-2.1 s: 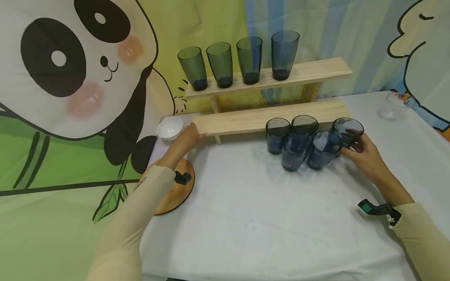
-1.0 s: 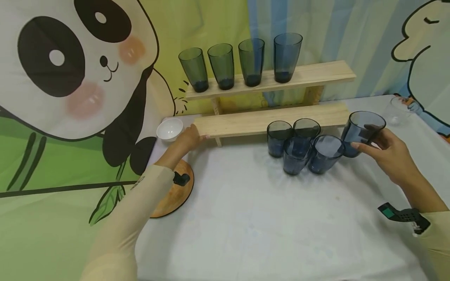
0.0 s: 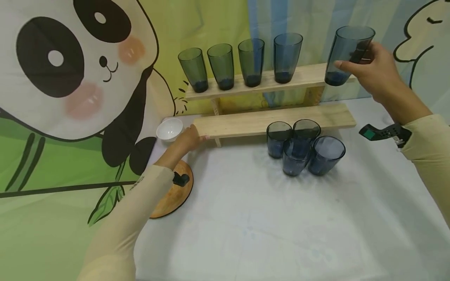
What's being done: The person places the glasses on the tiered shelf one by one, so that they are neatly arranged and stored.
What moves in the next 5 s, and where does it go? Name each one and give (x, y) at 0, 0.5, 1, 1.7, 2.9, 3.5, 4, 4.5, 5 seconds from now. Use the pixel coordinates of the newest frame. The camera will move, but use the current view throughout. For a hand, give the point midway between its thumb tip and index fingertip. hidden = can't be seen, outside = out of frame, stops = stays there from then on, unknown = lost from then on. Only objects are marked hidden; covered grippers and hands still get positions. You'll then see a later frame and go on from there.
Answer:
tall blue-gray glass: (347, 55) (324, 53) stops
short blue-gray glass: (326, 155) (326, 155) (326, 155) (326, 155) (326, 155) (331, 167) (333, 177) (317, 189) (329, 194)
right hand: (345, 54) (325, 50) (323, 52) (335, 65) (327, 157) (332, 169) (334, 178) (314, 191) (325, 197)

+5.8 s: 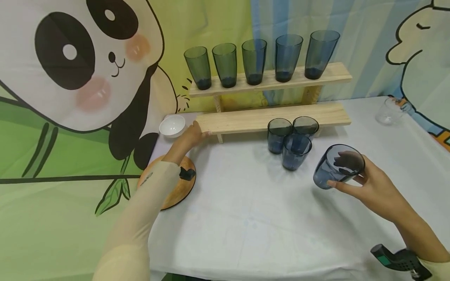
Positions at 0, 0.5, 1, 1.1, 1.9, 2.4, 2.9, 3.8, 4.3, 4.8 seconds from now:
short blue-gray glass: (337, 166) (309, 138) (234, 109) (226, 104) (206, 106) (203, 109) stops
short blue-gray glass: (295, 152) (295, 152) (295, 152) (295, 152) (295, 152) (295, 152) (295, 152) (295, 152) (294, 152) (288, 165)
right hand: (335, 169) (302, 142) (230, 110) (220, 104) (202, 102) (201, 105) (202, 106) (302, 141) (295, 150) (286, 165)

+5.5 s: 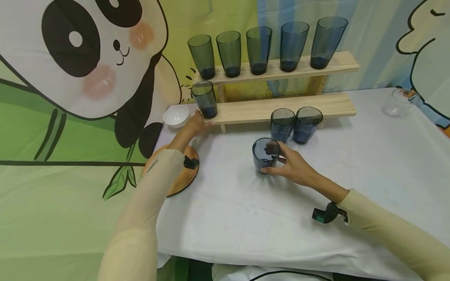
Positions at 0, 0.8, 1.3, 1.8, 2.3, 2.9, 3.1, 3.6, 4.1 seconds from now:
short blue-gray glass: (266, 155) (253, 129) (238, 103) (232, 94) (229, 94) stops
right hand: (263, 158) (250, 130) (235, 101) (229, 91) (227, 92) (226, 92) (229, 88) (261, 87) (310, 110)

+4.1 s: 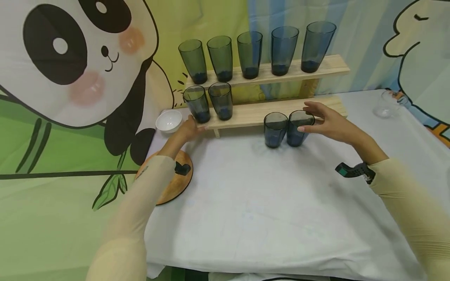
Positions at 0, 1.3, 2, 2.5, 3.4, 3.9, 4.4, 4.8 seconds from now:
short blue-gray glass: (299, 128) (307, 131) (310, 105) (286, 86) (250, 97) (246, 97) stops
right hand: (302, 113) (304, 131) (306, 106) (283, 85) (249, 94) (247, 89) (253, 95) (280, 114)

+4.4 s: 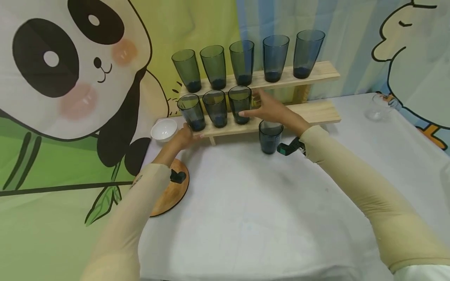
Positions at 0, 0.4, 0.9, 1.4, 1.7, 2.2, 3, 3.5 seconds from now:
short blue-gray glass: (270, 136) (270, 136) (271, 138) (274, 141) (276, 142) (278, 143) (281, 111) hidden
right hand: (246, 101) (274, 119) (269, 135) (268, 142) (271, 144) (275, 145) (278, 115) unknown

